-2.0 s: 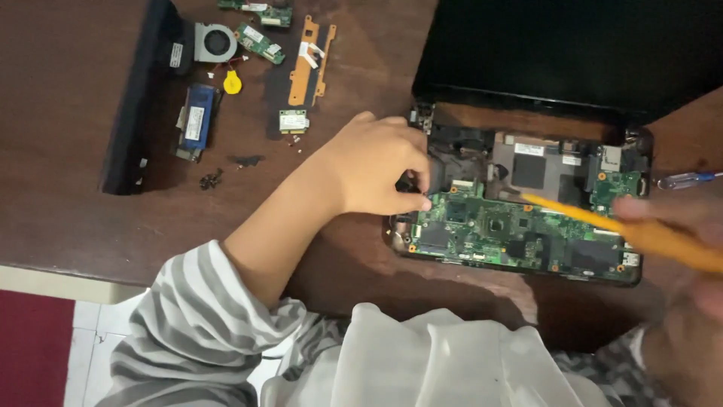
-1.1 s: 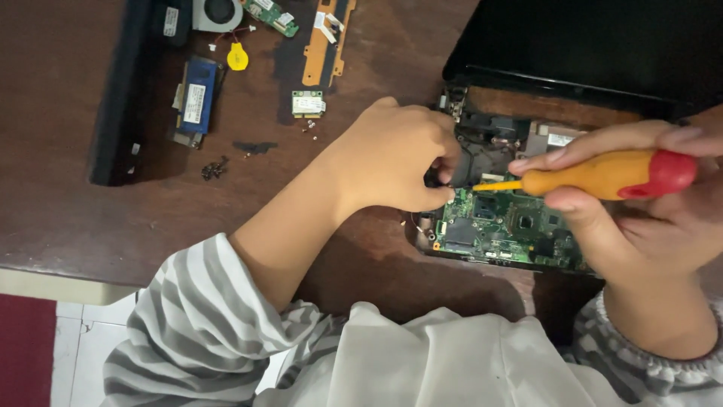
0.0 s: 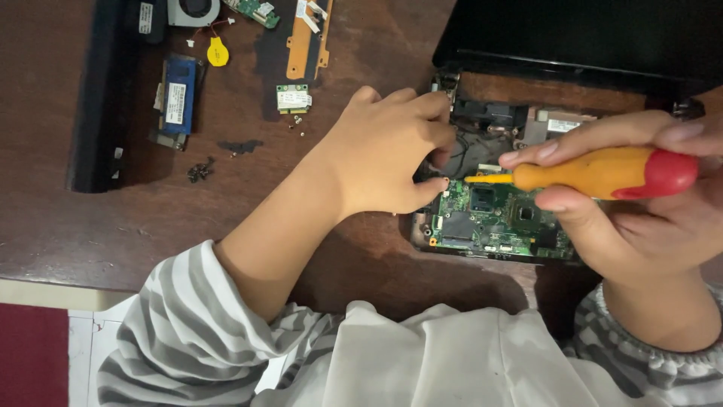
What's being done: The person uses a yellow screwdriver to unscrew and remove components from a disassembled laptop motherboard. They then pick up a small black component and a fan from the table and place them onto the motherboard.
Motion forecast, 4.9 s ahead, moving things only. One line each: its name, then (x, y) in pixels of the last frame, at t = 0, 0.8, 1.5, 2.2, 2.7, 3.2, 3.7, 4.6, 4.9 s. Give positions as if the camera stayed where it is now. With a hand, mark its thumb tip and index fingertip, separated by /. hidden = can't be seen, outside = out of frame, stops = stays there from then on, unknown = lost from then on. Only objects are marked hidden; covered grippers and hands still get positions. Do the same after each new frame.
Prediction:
yellow screwdriver with red cap: (585, 174) (571, 176) (601, 178) (605, 181) (597, 181) (587, 183) (585, 187) (587, 190) (589, 193)
left hand: (439, 185)/(422, 170) (432, 183)/(429, 177) (438, 160)/(436, 168) (438, 171)/(434, 170) (436, 200)/(431, 169) (444, 209)/(432, 153) (439, 172)/(439, 169) (401, 188)/(379, 171) (439, 213)/(428, 170)
right hand: (538, 191)/(548, 160) (526, 184)/(553, 164) (545, 195)/(563, 164) (553, 198)/(565, 159) (555, 198)/(565, 161) (542, 196)/(552, 165) (551, 205)/(557, 161) (573, 214)/(570, 168) (582, 217)/(576, 168)

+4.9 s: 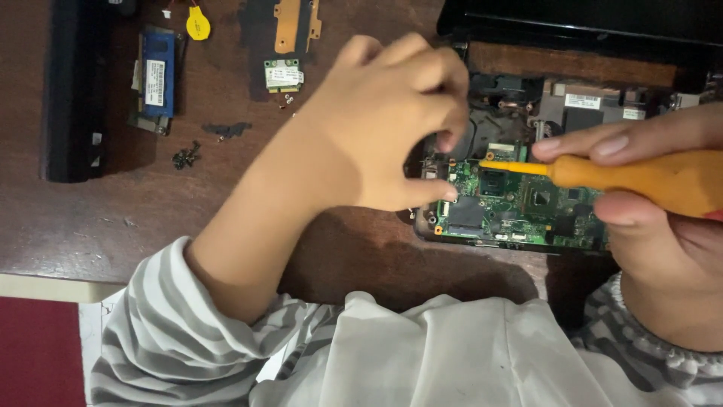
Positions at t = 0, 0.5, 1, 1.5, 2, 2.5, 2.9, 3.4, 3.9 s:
yellow screwdriver with red cap: (615, 176) (615, 178) (609, 177) (592, 165) (590, 166) (584, 164) (583, 165) (564, 156) (551, 158)
left hand: (444, 199)/(432, 153) (430, 137)/(435, 155) (416, 142)/(447, 163) (403, 151)/(438, 181) (401, 155)/(444, 183) (404, 157)/(443, 185) (400, 160)/(443, 186) (399, 158)/(445, 182) (406, 153)/(450, 184)
right hand: (606, 204)/(598, 149) (617, 208)/(609, 150) (605, 207)/(599, 148) (570, 187)/(578, 141) (555, 186)/(569, 142) (548, 182)/(556, 146) (537, 184)/(549, 150) (564, 185)/(617, 128) (509, 158)/(558, 133)

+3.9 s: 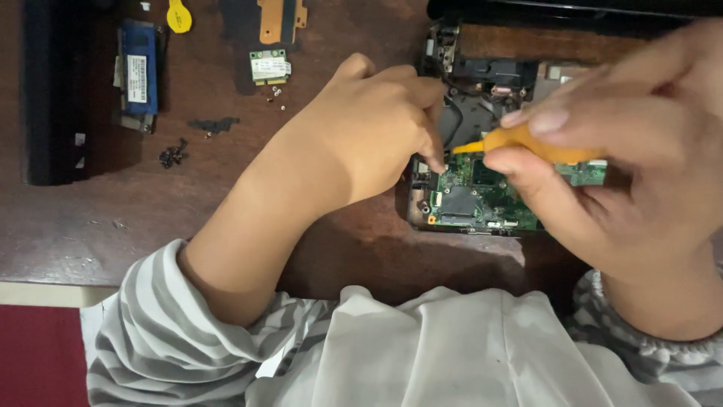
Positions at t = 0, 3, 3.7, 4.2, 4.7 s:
yellow screwdriver with red cap: (537, 142) hidden (617, 100) (515, 153) (524, 148)
left hand: (394, 144)/(439, 173) (431, 152)/(419, 157) (419, 140)/(419, 152) (413, 145)/(423, 148) (414, 144)/(424, 159)

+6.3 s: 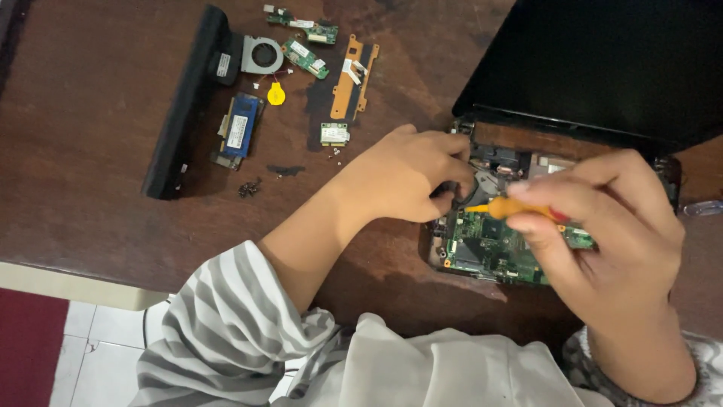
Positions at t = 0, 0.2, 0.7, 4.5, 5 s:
yellow screwdriver with red cap: (511, 207) (521, 205) (516, 218) (604, 346) (645, 320)
left hand: (444, 194)/(459, 197) (443, 192)/(460, 197) (448, 198)/(457, 201) (474, 316)/(456, 313) (485, 268)/(512, 238)
right hand: (519, 208)/(520, 182) (554, 207)/(532, 165) (506, 204)/(525, 199) (656, 351)/(562, 321) outside/(680, 328)

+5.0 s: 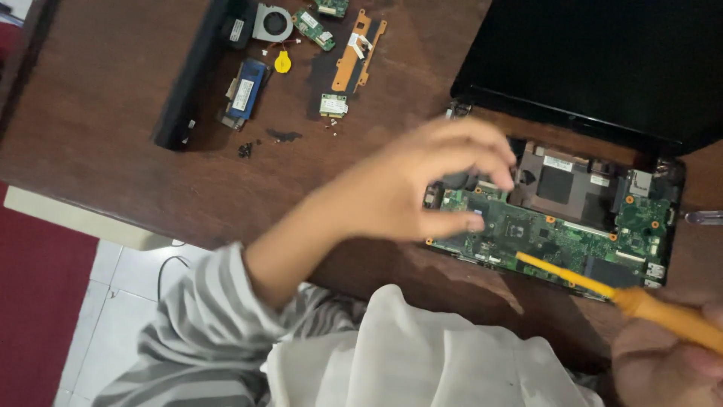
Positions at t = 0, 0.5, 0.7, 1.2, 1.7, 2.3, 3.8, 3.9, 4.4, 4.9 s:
yellow screwdriver with red cap: (642, 304) (580, 263) (566, 260) (555, 261) (546, 264) (504, 259) (527, 255) (528, 258) (528, 256) (521, 261)
left hand: (478, 223)/(506, 192) (466, 227)/(492, 172) stops
right hand: (715, 354)/(679, 317) (570, 286)/(644, 261) (558, 286)/(620, 259) (549, 281)/(605, 256) (543, 286)/(595, 263) (492, 281)/(521, 284) (585, 282)/(551, 222) (577, 286)/(548, 237) (578, 286)/(563, 214) (583, 308)/(525, 252)

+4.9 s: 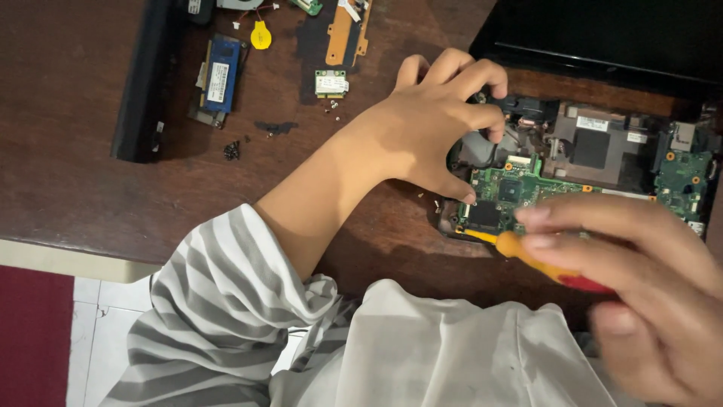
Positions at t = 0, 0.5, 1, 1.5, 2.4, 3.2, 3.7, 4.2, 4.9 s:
right hand: (617, 312)/(532, 239) (540, 273)/(541, 245) (553, 298)/(548, 264) (592, 289)/(566, 253) (549, 277)/(544, 239) (619, 271)/(563, 217) (565, 297)/(540, 235) (524, 296)/(531, 279) (556, 276)/(542, 244)

